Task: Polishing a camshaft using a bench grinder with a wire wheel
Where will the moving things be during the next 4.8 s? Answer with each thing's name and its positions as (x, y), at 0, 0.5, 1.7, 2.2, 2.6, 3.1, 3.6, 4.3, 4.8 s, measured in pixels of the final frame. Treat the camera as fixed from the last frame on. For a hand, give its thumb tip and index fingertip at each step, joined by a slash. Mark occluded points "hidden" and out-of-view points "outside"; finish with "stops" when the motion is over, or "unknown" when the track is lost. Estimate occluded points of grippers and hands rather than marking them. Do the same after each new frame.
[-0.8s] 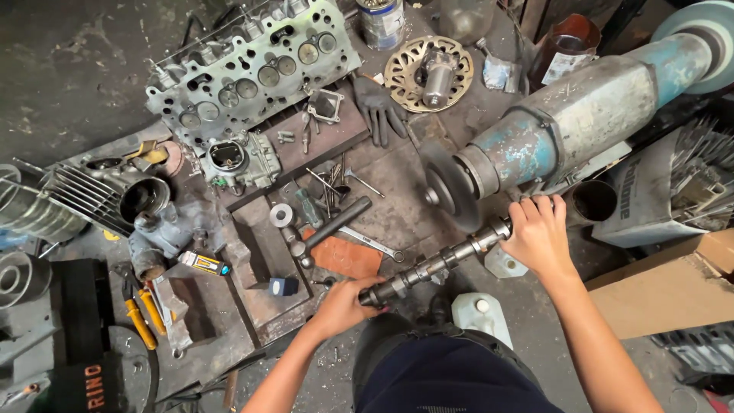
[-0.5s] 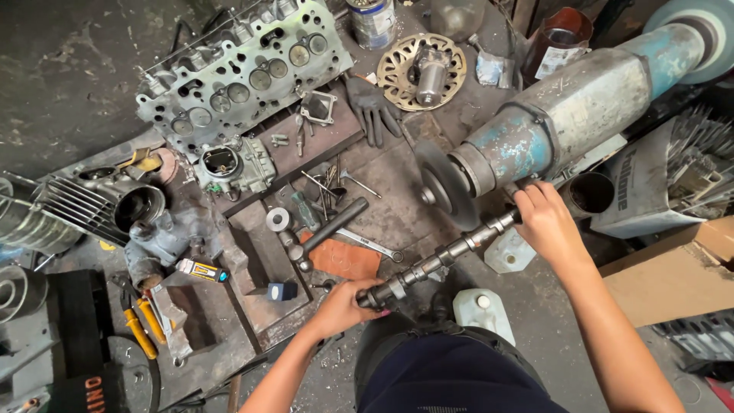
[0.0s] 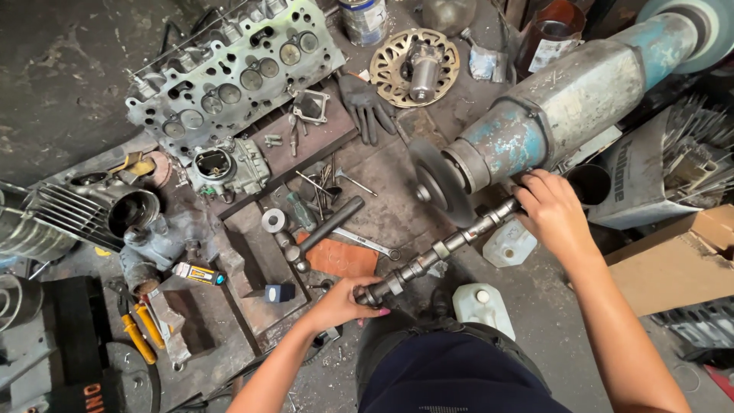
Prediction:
steel camshaft: (440, 250) (443, 246) (437, 247) (464, 238) (479, 237) (486, 224) stops
left hand: (386, 315)/(388, 282) (379, 313)/(387, 282) (375, 309)/(385, 287) (391, 304)/(401, 278) (403, 293)/(409, 261) (414, 277)/(416, 247) (413, 277)/(421, 256) (414, 281)/(415, 250) (421, 286)/(426, 259)
right hand: (518, 212)/(519, 194) (513, 209)/(516, 191) (510, 214)/(524, 194) (537, 208)/(550, 187) (557, 216)/(565, 193) (568, 204)/(577, 181) (560, 195)/(572, 172) (562, 192)/(573, 167) (572, 190)/(581, 164)

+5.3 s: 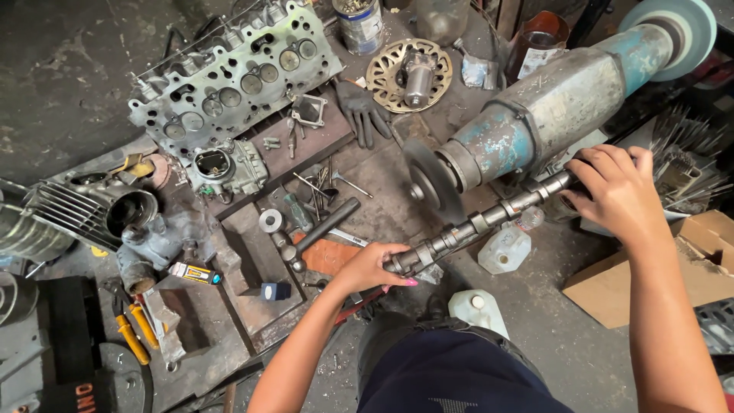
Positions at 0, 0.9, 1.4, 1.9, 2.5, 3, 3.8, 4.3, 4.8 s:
steel camshaft: (477, 223) (478, 247) (471, 245) (387, 269) (376, 288) (373, 334) (362, 402) (484, 411) outside
left hand: (415, 285)/(416, 254) (406, 270)/(406, 245) (371, 271)/(399, 248) (343, 295)/(345, 271) (359, 313)/(359, 281) (354, 362)/(362, 335) outside/(349, 411) unknown
right hand: (565, 188)/(573, 164) (627, 219)/(626, 212) (595, 213)/(596, 205) (491, 284)/(504, 269) (499, 258)/(499, 239) (545, 172)/(543, 179) (533, 271)/(534, 259) outside (714, 402)/(670, 412)

